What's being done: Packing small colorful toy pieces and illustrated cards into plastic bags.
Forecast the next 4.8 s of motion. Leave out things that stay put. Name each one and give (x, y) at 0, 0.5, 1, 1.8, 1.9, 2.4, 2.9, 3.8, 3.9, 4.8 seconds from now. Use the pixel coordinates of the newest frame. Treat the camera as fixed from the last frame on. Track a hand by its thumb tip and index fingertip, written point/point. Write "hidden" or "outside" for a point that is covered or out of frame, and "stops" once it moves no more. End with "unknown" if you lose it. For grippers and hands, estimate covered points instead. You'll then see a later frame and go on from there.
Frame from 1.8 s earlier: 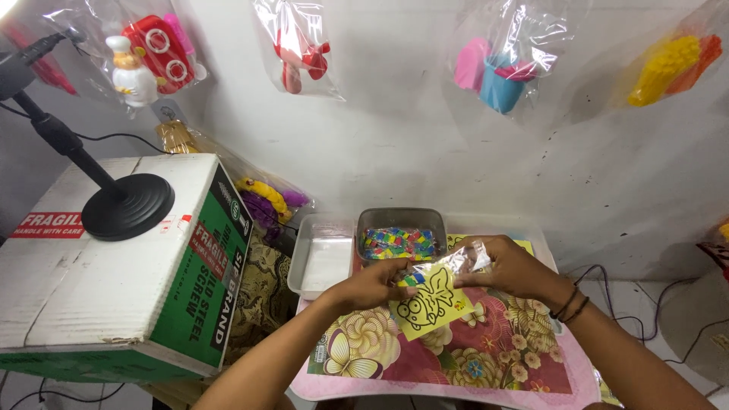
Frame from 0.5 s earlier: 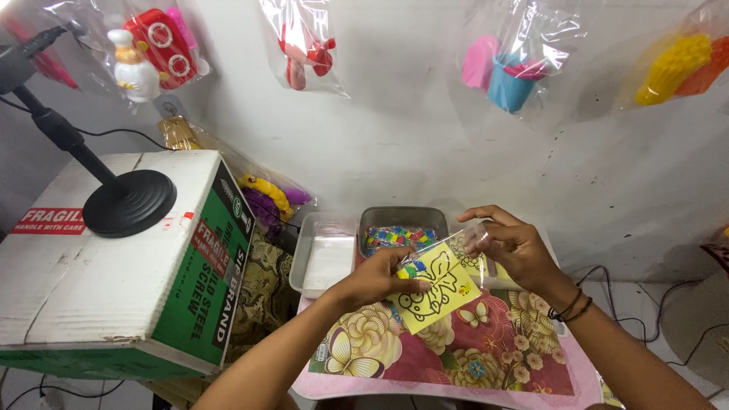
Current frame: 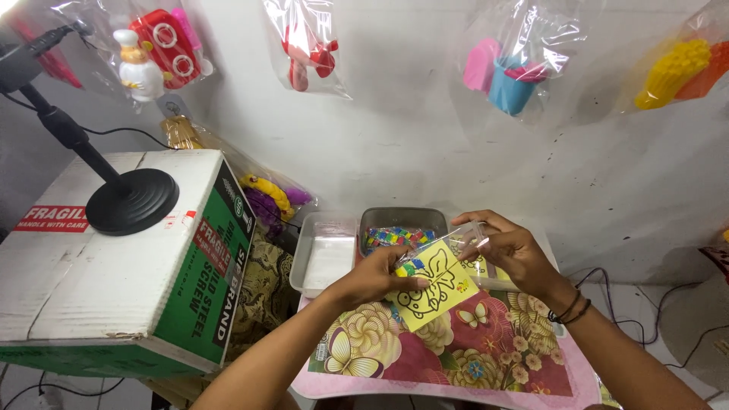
clear packet with yellow fish card and colorful pieces: (432, 285) (432, 286) (432, 289) (433, 289) (433, 282) (433, 254) (434, 263) (436, 262) (436, 263) (446, 252)
left hand: (423, 289)/(422, 272) (424, 291)/(423, 274) (425, 294)/(424, 278) (425, 291)/(424, 274) (424, 284)/(422, 267) (416, 268)/(412, 247) (404, 240)/(391, 215) (409, 240)/(404, 244) (410, 244)/(406, 247) (419, 269)/(418, 274)
right hand: (478, 243)/(462, 257) (481, 247)/(462, 266) (482, 251)/(460, 268) (484, 252)/(468, 288) (505, 232)/(460, 262) (460, 246)/(477, 190) (461, 251)/(473, 189) (463, 244)/(462, 241) (459, 243)/(457, 243) (474, 228)/(471, 230)

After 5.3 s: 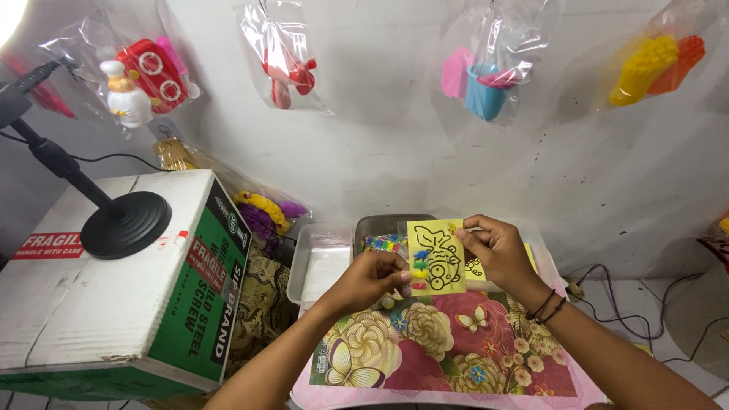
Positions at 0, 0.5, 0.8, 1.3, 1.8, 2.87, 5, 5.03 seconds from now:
clear packet with yellow fish card and colorful pieces: (435, 257) (438, 253) (439, 253) (439, 251) (430, 271) (612, 263) (543, 343) (542, 343)
left hand: (410, 277)/(409, 280) (415, 292)/(411, 289) (412, 290)/(413, 293) (405, 282)/(405, 290) (401, 256)/(401, 252) (390, 288)/(386, 292) (333, 295)/(331, 295) (332, 295)/(331, 295)
right hand: (461, 230)/(460, 231) (464, 228)/(459, 230) (466, 229)/(461, 231) (467, 229)/(465, 231) (450, 242)/(447, 243) (657, 248)/(653, 244) (545, 347)/(555, 340) (545, 348)/(554, 340)

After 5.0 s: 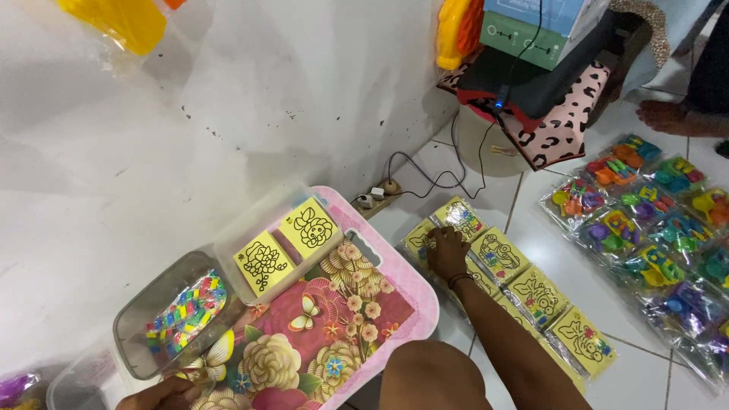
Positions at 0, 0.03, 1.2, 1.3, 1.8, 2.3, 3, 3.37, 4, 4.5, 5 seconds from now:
clear packet with yellow fish card and colorful pieces: (428, 241) (428, 242) hidden hidden hidden hidden (453, 281) stops
empty clear plastic bag: hidden hidden hidden hidden hidden hidden hidden outside outside outside (218, 372)
left hand: (194, 393)/(193, 395) (194, 394)/(193, 394) (160, 402)/(158, 383) (153, 409)/(164, 382) outside/(199, 393) outside outside outside outside outside outside
right hand: (427, 249)/(431, 235) (428, 249)/(430, 235) (399, 201)/(398, 163) (346, 214)/(330, 185) outside/(315, 403) (331, 363)/(333, 345) (310, 377)/(316, 360) (311, 374)/(318, 356) (212, 407)/(202, 375) (172, 393)/(183, 402) (207, 345)/(194, 340)

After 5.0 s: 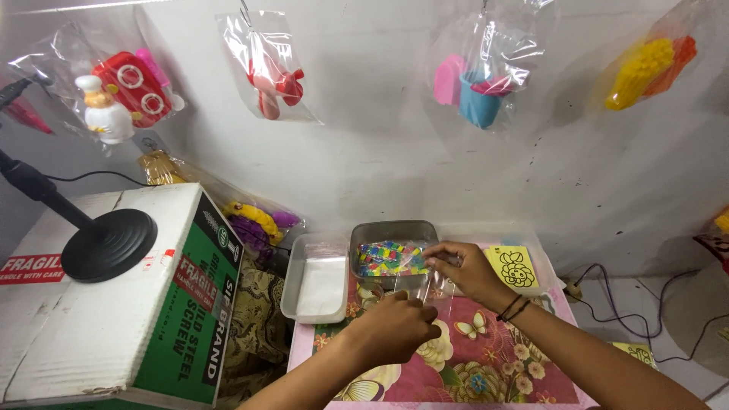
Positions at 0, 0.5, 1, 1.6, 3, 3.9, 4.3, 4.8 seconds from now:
empty clear plastic bag: (434, 285) (407, 273) (405, 287) (403, 288) (408, 285) (403, 300) (404, 297) (405, 290)
left hand: (413, 334)/(419, 335) (400, 279)/(386, 245) (400, 282)/(395, 288) (395, 285)/(394, 293) (389, 282)/(388, 290) (387, 285)/(388, 286) (381, 272)/(385, 280) (381, 271)/(384, 272)
right hand: (431, 265)/(422, 257) (428, 263)/(428, 225) (417, 260)/(417, 240) (421, 263)/(414, 275) (427, 283)/(412, 288) (427, 304)/(409, 303) (427, 305)/(408, 300) (428, 298)/(407, 293)

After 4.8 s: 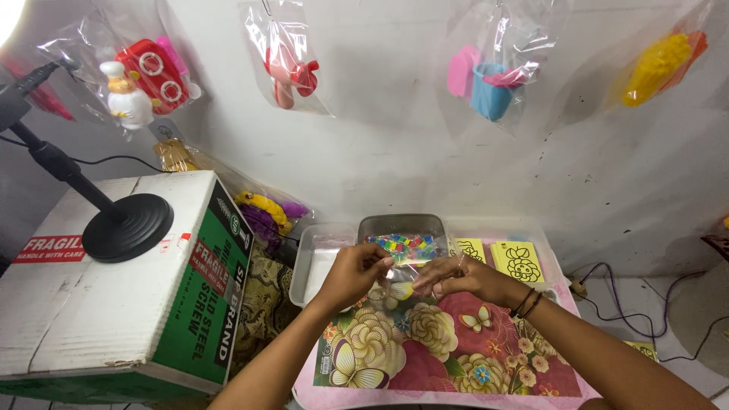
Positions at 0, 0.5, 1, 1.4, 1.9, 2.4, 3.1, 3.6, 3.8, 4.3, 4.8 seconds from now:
left hand: (389, 263)/(392, 264) (391, 260)/(390, 261) (389, 279)/(392, 261) (390, 276)/(390, 263) (399, 281)/(402, 267) (389, 268)/(402, 261) (392, 274)/(399, 263) (389, 269)/(402, 265) (386, 266)/(398, 265) (395, 269)/(399, 260) (389, 277)/(389, 277)
right hand: (435, 291)/(415, 286) (432, 277)/(417, 284) (438, 282)/(417, 255) (444, 271)/(424, 285) (448, 266)/(417, 265) (461, 268)/(426, 273) (460, 273)/(429, 272) (465, 276)/(423, 255) (459, 269)/(426, 247) (454, 266)/(424, 259) (476, 233)/(465, 238)

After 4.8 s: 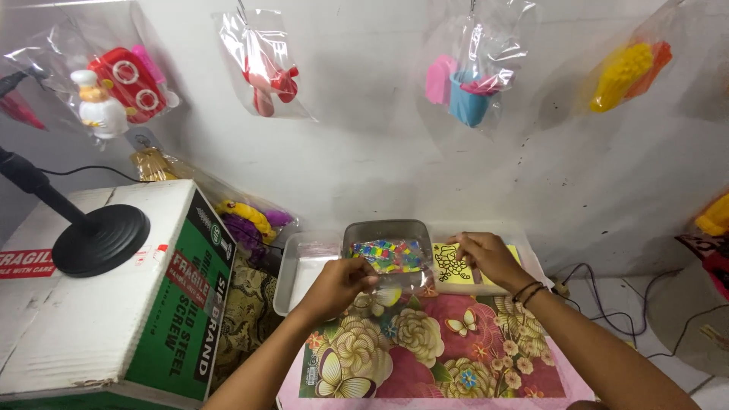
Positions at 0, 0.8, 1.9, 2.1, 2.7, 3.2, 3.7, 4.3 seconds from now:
empty clear plastic bag: (401, 279) (394, 281) (389, 278) (392, 269) (394, 264) (393, 262) (395, 272) (396, 273)
yellow card with smiling flower drawing: (501, 261) (501, 261) (493, 246) (474, 237) (450, 215) (449, 208) (434, 218) (412, 257)
left hand: (375, 284)/(375, 284) (373, 290)/(369, 284) (368, 286)/(363, 276) (367, 284)/(363, 273) (376, 279)/(372, 269) (379, 275)/(374, 269) (379, 275)/(374, 269) (383, 276)/(380, 271)
right hand: (461, 236)/(451, 241) (484, 278)/(487, 267) (506, 238)/(495, 236) (496, 232)/(483, 231) (481, 220)/(481, 206) (484, 221)/(486, 211) (469, 228)/(470, 219) (445, 251)/(441, 227)

